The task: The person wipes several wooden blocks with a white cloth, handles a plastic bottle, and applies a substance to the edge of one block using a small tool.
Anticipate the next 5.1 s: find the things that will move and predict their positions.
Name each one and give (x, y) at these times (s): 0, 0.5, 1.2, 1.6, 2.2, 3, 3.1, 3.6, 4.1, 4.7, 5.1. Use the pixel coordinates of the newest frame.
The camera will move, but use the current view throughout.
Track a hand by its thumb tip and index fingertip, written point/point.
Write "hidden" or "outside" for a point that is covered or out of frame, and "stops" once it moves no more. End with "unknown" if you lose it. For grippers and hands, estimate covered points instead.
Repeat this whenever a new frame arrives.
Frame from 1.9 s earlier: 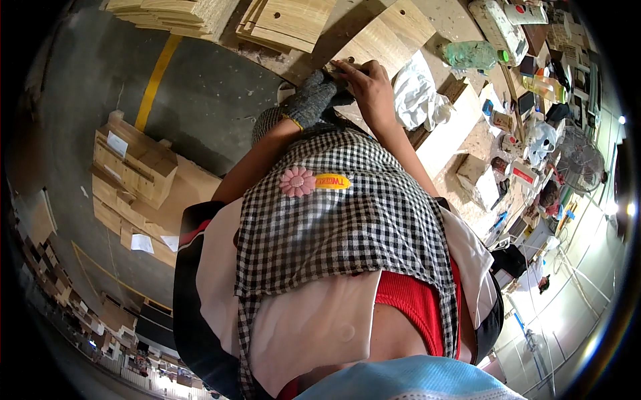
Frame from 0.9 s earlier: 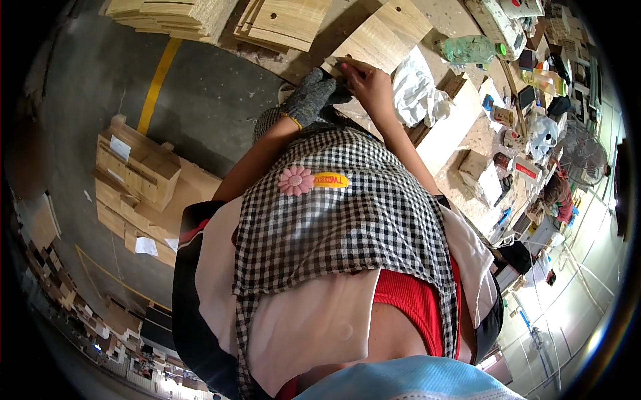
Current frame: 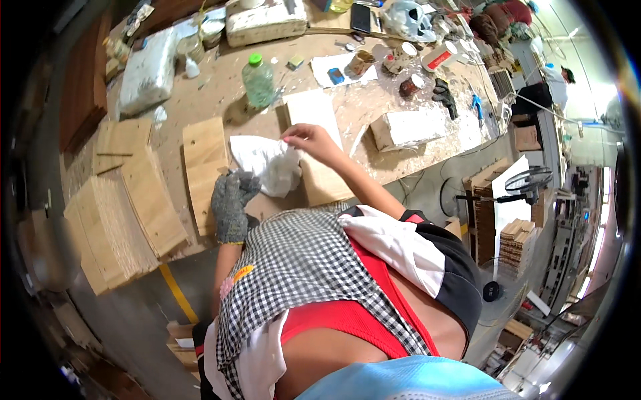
small dark utility knife: (230, 174) (243, 176) (237, 177) (224, 179) (224, 177) (223, 173) (212, 191) (214, 199) (222, 194) (228, 191) (213, 218)
small orange cap of wood filler: hidden hidden (408, 86) (315, 96) (228, 197) (210, 199) (208, 199) (210, 198) (217, 193) (214, 201) (208, 223)
left hand: (238, 179)/(245, 175) (249, 186)/(248, 174) (243, 182)/(231, 171) (234, 190)/(238, 183) (222, 201)/(235, 187) (206, 209)/(214, 186) (205, 209)/(209, 186) (212, 209)/(203, 187) (219, 203)/(211, 184) (214, 211)/(206, 191) (211, 232)/(202, 214)
right hand: (285, 143)/(283, 142) (414, 77)/(424, 73) (409, 88)/(415, 90) (323, 108)/(324, 89) (237, 190)/(232, 172) (232, 179)/(224, 178) (228, 195)/(217, 189) (226, 202)/(218, 198) (231, 198)/(226, 194) (232, 190)/(232, 191) (229, 218)/(213, 215)

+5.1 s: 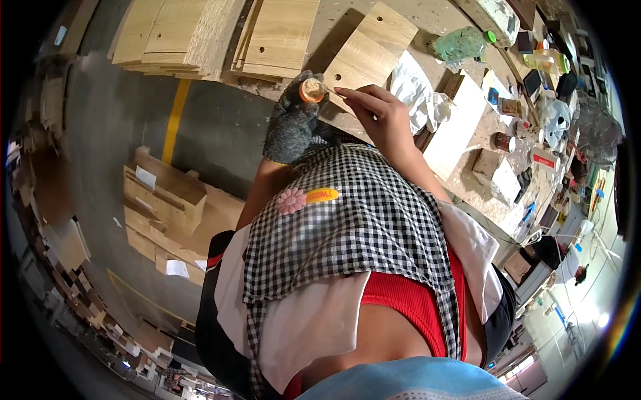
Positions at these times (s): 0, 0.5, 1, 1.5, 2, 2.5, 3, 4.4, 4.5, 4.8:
small dark utility knife: (335, 92) (333, 90) (350, 91) (354, 70) (346, 62) stops
small orange cap of wood filler: (311, 90) (321, 91) (317, 94) (315, 112) (321, 111) stops
left hand: (312, 102)/(310, 76) (324, 104)/(319, 78) (318, 104)/(315, 81) (316, 120)/(317, 105) (323, 120)/(322, 104) stops
right hand: (352, 108)/(342, 89) (349, 108)/(338, 91) (358, 97)/(349, 92) (349, 75)/(352, 69) (342, 61)/(343, 62) (332, 69)/(338, 70) (335, 67)/(340, 68) stops

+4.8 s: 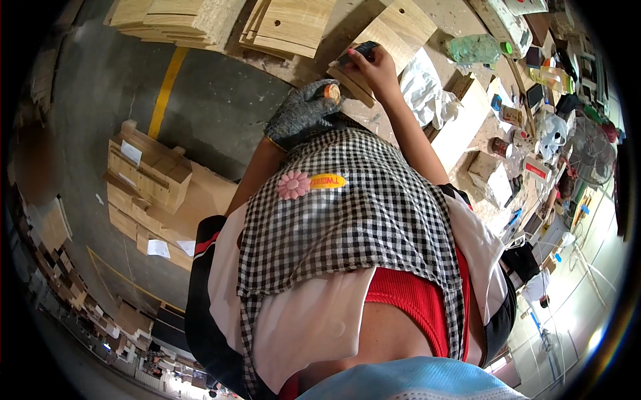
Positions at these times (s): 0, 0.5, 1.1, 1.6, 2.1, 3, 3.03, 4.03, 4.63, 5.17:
light wooden board with holes: (385, 44) (385, 44) (387, 50) (390, 54) (390, 54) (394, 54) (394, 53) (373, 32) stops
small dark utility knife: (358, 52) (418, 45) outside (398, 3) (402, 4) (411, 1) (411, 1) hidden hidden (328, 120)
small orange cap of wood filler: (332, 92) (316, 87) (373, 47) (373, 69) (374, 72) (377, 70) (377, 70) (409, 72) (491, 115) (506, 156)
left hand: (334, 99)/(333, 84) (312, 87)/(325, 75) (366, 46)/(377, 44) (371, 69)/(377, 64) (372, 72)/(377, 67) (375, 70)/(382, 66) (375, 69)/(382, 66) (403, 75)/(410, 62) (449, 104)/(447, 89) (339, 62)/(351, 53)
right hand: (350, 52)/(356, 56) (423, 43)/(418, 44) outside outside outside outside outside (449, 117)/(446, 94) (487, 118)/(495, 116) (507, 150)/(506, 158)

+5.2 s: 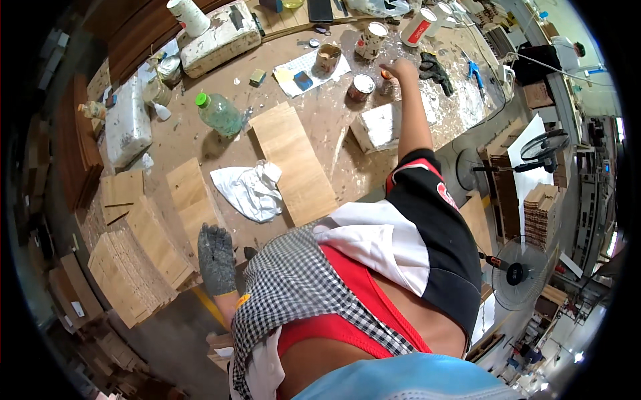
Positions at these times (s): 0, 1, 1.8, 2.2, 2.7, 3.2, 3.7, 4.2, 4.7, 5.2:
light wooden board with holes: (194, 205) (194, 205) (194, 205) (200, 208) (212, 206) (214, 208) (190, 229) (158, 234) stops
light wooden board with holes: (293, 163) (293, 163) (293, 163) (293, 163) (293, 163) (293, 163) (293, 163) (293, 163) (293, 163) (295, 149)
white cloth: (249, 190) (249, 190) (240, 203) (210, 235) (203, 225) (177, 141) (209, 218) (212, 256) (209, 246) (288, 174)
left hand: (204, 243)/(207, 227) (212, 254)/(209, 242) (246, 256)/(242, 246) (217, 258)/(217, 239) (226, 236)/(222, 227) (228, 238)/(230, 230) (211, 259)/(209, 250) (185, 267)/(186, 263) (183, 248)/(169, 254) (309, 220)/(303, 200)
right hand: (378, 71)/(391, 72) (368, 59)/(399, 52) (249, 188)/(241, 183) (236, 247)/(213, 243) (221, 220)/(207, 204) (186, 138)/(195, 126) (237, 152)/(229, 155) (190, 234)/(197, 212) (197, 220)/(197, 212) (312, 171)/(324, 154)

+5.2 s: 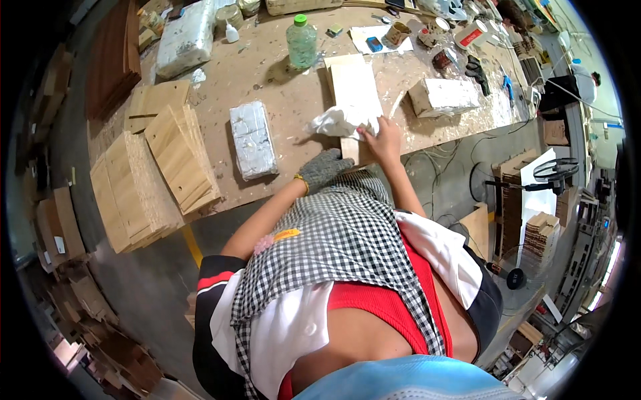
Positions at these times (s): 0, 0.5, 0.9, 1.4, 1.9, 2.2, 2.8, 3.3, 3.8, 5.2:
light wooden board with holes: (357, 100) (280, 137) (261, 150) (250, 154) (244, 143) (249, 146) (259, 130) (258, 151) (257, 142) (183, 153)
white cloth: (343, 123) (333, 122) (245, 155) (245, 71) (287, 175) (329, 120) (242, 158) (239, 105) (302, 175) (362, 180)
left hand: (347, 179)/(344, 159) (269, 181)/(271, 174) (258, 187)/(252, 180) (251, 195)/(258, 189) (246, 185)/(250, 179) (264, 191)/(258, 173) (277, 187)/(268, 182) (230, 203)/(255, 179) (269, 191)/(258, 183) (326, 144)/(322, 141)
right hand: (361, 131)/(376, 118) (366, 110)/(356, 81) (253, 165)/(237, 156) (232, 74)/(237, 68) (301, 162)/(289, 164) (349, 93)/(331, 94) (256, 180)/(243, 171) (249, 112)/(246, 95) (316, 163)/(306, 168) (363, 164)/(356, 146)

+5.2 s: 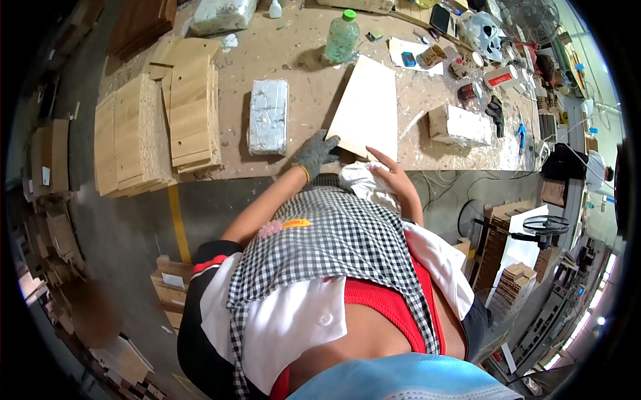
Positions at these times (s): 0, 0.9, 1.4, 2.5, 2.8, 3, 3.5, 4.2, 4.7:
light wooden board with holes: (367, 108) (270, 111) (278, 110) (278, 109) (280, 108) (275, 111) (267, 112) (274, 123) (283, 106)
white cloth: (367, 185) (339, 10) (389, 47) (277, 37) (261, 123) (286, 54) (315, 39) (276, 66) (244, 141)
green plastic bottle with green cap: (342, 37) (336, 35) (375, 15) (309, 38) stops
left hand: (337, 140)/(333, 137) (259, 158)/(255, 154) (269, 188)/(271, 182) (262, 155)/(261, 153) (274, 170)/(258, 154) (258, 155)/(258, 150) (267, 168)/(261, 151) (262, 162)/(261, 158) (231, 167)/(251, 152)
right hand: (371, 169)/(368, 150) (343, 14)/(345, 0) (404, 26)/(394, 20) (262, 41)/(275, 40) (273, 136)/(260, 118) (275, 57)/(287, 53) (322, 27)/(319, 30) (283, 87)/(282, 76) (252, 171)/(236, 150)

